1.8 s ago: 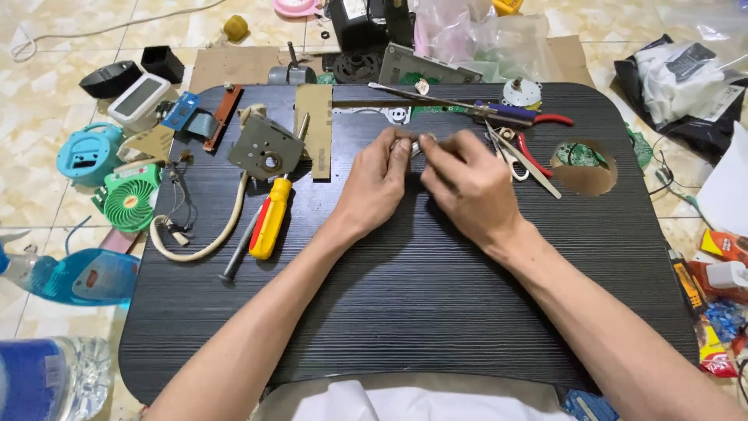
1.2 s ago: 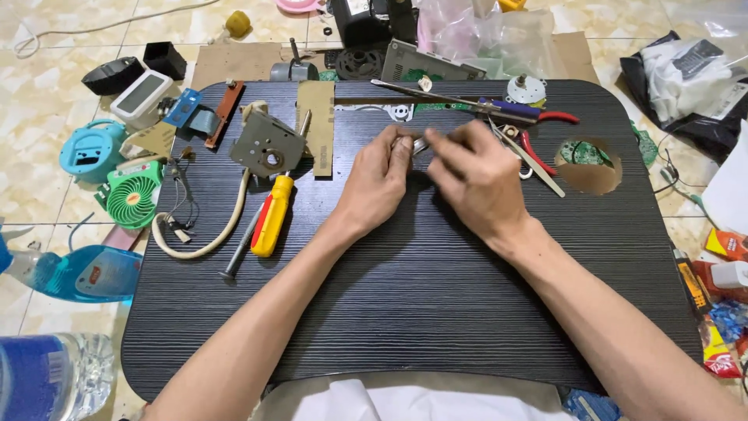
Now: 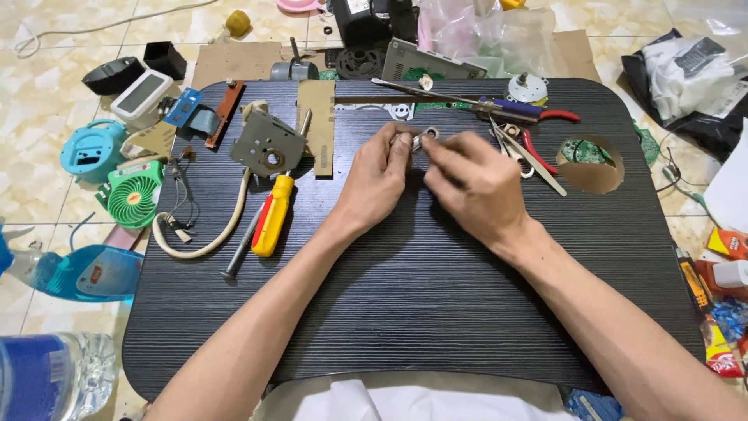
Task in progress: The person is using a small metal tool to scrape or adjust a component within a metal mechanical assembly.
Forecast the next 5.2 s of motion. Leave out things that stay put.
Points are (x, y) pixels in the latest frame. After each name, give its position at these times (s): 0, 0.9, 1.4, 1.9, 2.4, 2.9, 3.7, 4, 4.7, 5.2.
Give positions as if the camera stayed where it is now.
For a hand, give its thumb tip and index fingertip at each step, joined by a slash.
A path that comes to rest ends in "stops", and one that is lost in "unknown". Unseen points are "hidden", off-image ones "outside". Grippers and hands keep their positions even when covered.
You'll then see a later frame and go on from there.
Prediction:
right hand: (432, 159)/(423, 147) (433, 155)/(420, 140) (445, 138)/(433, 127) (435, 155)/(422, 141) (429, 157)/(419, 139) (426, 164)/(415, 145) (425, 166)/(414, 146) (443, 137)/(431, 128) (441, 146)/(428, 134) (434, 150)/(421, 136)

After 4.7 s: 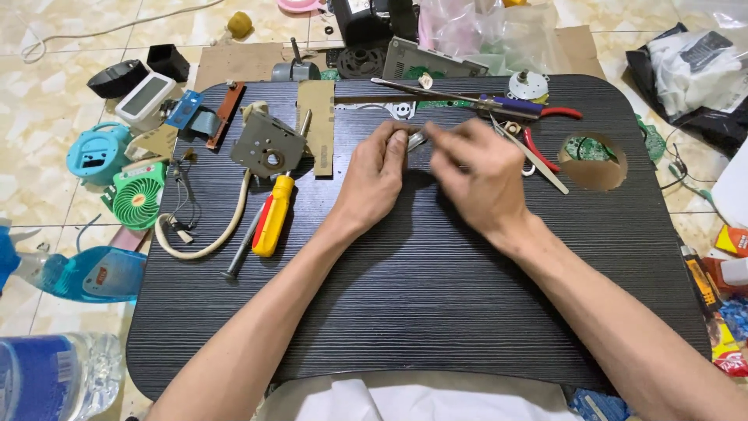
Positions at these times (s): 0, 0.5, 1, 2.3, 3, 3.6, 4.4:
small crumpled white wad: hidden hidden (404, 143) (393, 147) (392, 152) stops
left hand: (397, 136)/(422, 137) (397, 134)/(422, 136) (411, 144)/(426, 132) (402, 150)/(414, 119) (401, 160)/(410, 118) stops
right hand: (437, 145)/(424, 133) (430, 149)/(417, 134) (451, 131)/(441, 111) (424, 156)/(416, 146) (429, 158)/(418, 143) (421, 158)/(406, 149) (421, 158)/(407, 151)

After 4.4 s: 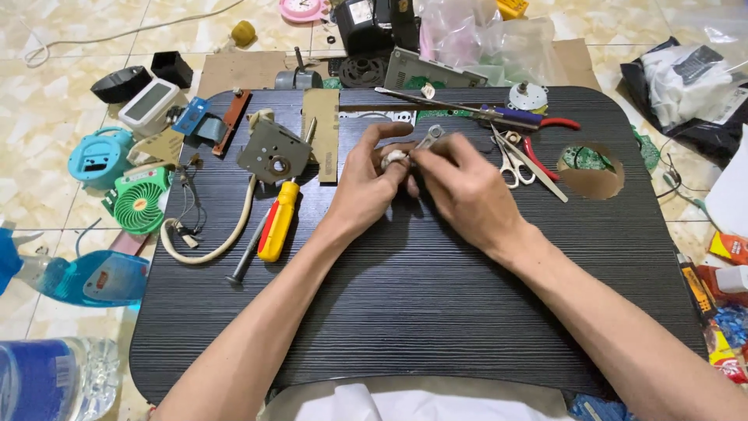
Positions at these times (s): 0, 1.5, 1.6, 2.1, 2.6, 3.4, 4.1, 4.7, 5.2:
right hand: (424, 163)/(410, 156) (438, 146)/(424, 137) (426, 158)/(411, 150) (442, 149)/(430, 140) (433, 158)/(424, 148) (436, 158)/(428, 149) (437, 158)/(427, 148) (442, 153)/(436, 144) (437, 151)/(438, 145)

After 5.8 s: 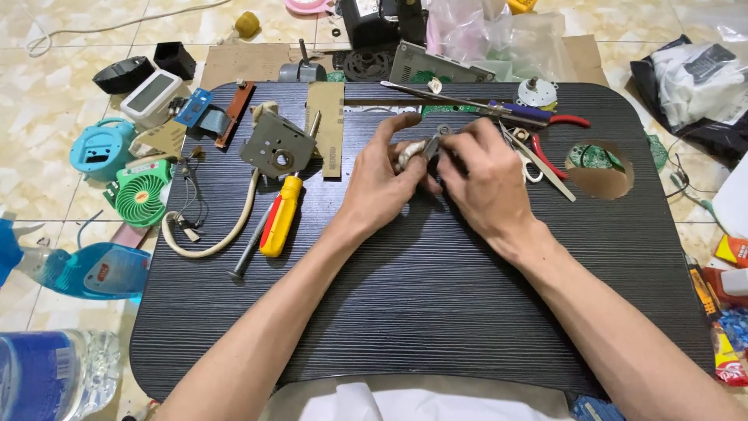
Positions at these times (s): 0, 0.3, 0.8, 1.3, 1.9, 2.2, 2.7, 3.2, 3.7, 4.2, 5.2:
small silver metal link with ring ends: (431, 145) (432, 145) (430, 142) (430, 139) (430, 141) (417, 128) (433, 136) (404, 130) (432, 145) stops
small crumpled white wad: (410, 152) (410, 152) (404, 151) (400, 149) (401, 149) (388, 143) (419, 154) (406, 143) (410, 156) (424, 175) (427, 174)
left hand: (416, 163)/(413, 118) (417, 163)/(415, 120) (411, 160)/(413, 114) (409, 156)/(416, 118) (407, 154)/(411, 117) (398, 145)/(397, 113) (425, 167)/(420, 109) (423, 142)/(407, 122) (420, 150)/(416, 140) (422, 153)/(437, 150) (428, 157)/(440, 151)
right hand: (443, 150)/(442, 145) (444, 154)/(440, 144) (445, 148)/(441, 141) (429, 160)/(422, 151) (445, 150)/(433, 141) (469, 129)/(459, 123) (442, 142)/(437, 135) (438, 156)/(433, 146) (456, 139)/(450, 127) (442, 145)/(437, 135) (450, 135)/(438, 126)

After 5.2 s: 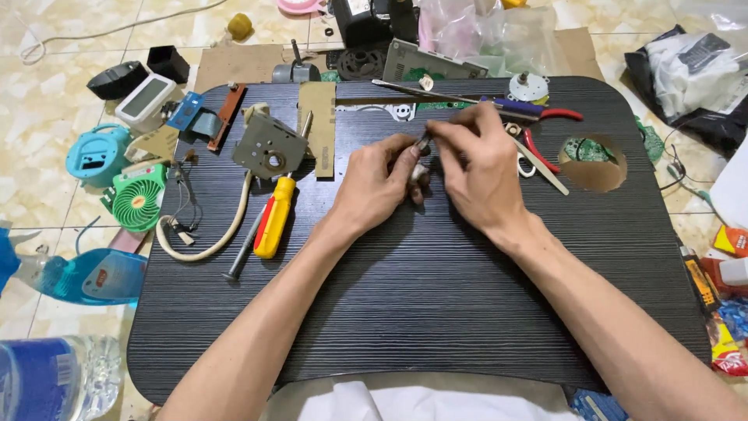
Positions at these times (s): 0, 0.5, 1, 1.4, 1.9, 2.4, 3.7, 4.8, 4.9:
small silver metal link with ring ends: (422, 143) (413, 128) (419, 153) (413, 131) (478, 135) (507, 138) (530, 143) stops
small crumpled white wad: (418, 173) (405, 157) (400, 171) (404, 149) (431, 152) hidden (346, 185) hidden hidden
gray perforated metal bracket: (270, 146) (270, 146) (270, 146) (270, 146) (270, 146) (270, 146) (285, 146) (420, 108) (416, 113)
left hand: (418, 156)/(431, 150) (393, 135)/(401, 131) (400, 145)/(404, 144) (396, 141)/(392, 116) (434, 156)/(429, 135) (420, 159)/(420, 147) (312, 167)/(293, 132) (407, 136)/(389, 118) (409, 152)/(392, 137)
right hand: (439, 133)/(427, 124) (450, 133)/(437, 125) (424, 129)/(422, 124) (453, 150)/(440, 140) (509, 119)/(506, 126) (544, 133)/(548, 117) (358, 165)/(338, 155) (440, 139)/(446, 122) (441, 139)/(448, 123)

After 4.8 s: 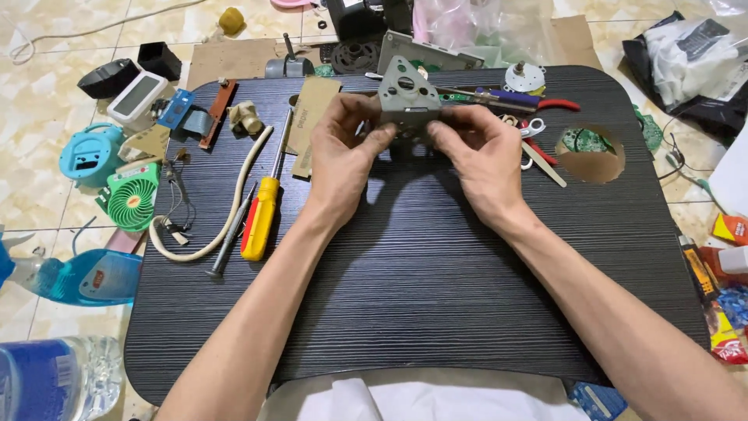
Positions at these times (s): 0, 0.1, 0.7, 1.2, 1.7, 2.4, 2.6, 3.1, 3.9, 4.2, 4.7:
gray perforated metal bracket: (408, 99) (405, 105) (372, 104) (377, 115) (367, 120) (395, 129) (395, 131) (396, 137) (394, 137) (390, 141) (383, 146)
red-handled pliers: (529, 116) (529, 116) (529, 116) (529, 116) (529, 116) (529, 116) (529, 116) (527, 109) (541, 120) (552, 125) (432, 143)
left hand: (397, 129)/(378, 111) (400, 145)/(382, 130) (342, 92)/(353, 99) (342, 93)/(352, 75) (311, 81)/(364, 74) (388, 111)/(372, 115) (401, 118)/(373, 125) (401, 122)/(376, 125) (401, 131)/(384, 111) (407, 157)/(381, 120) (409, 169)/(369, 136)
right hand: (431, 131)/(438, 113) (432, 131)/(439, 115) (448, 128)/(438, 117) (419, 143)/(408, 138) (422, 147)/(411, 136) (482, 159)/(480, 152) (561, 133)/(568, 122) (519, 141)/(539, 110) (543, 124)/(558, 118) (560, 132)/(576, 115) (444, 156)/(449, 135)

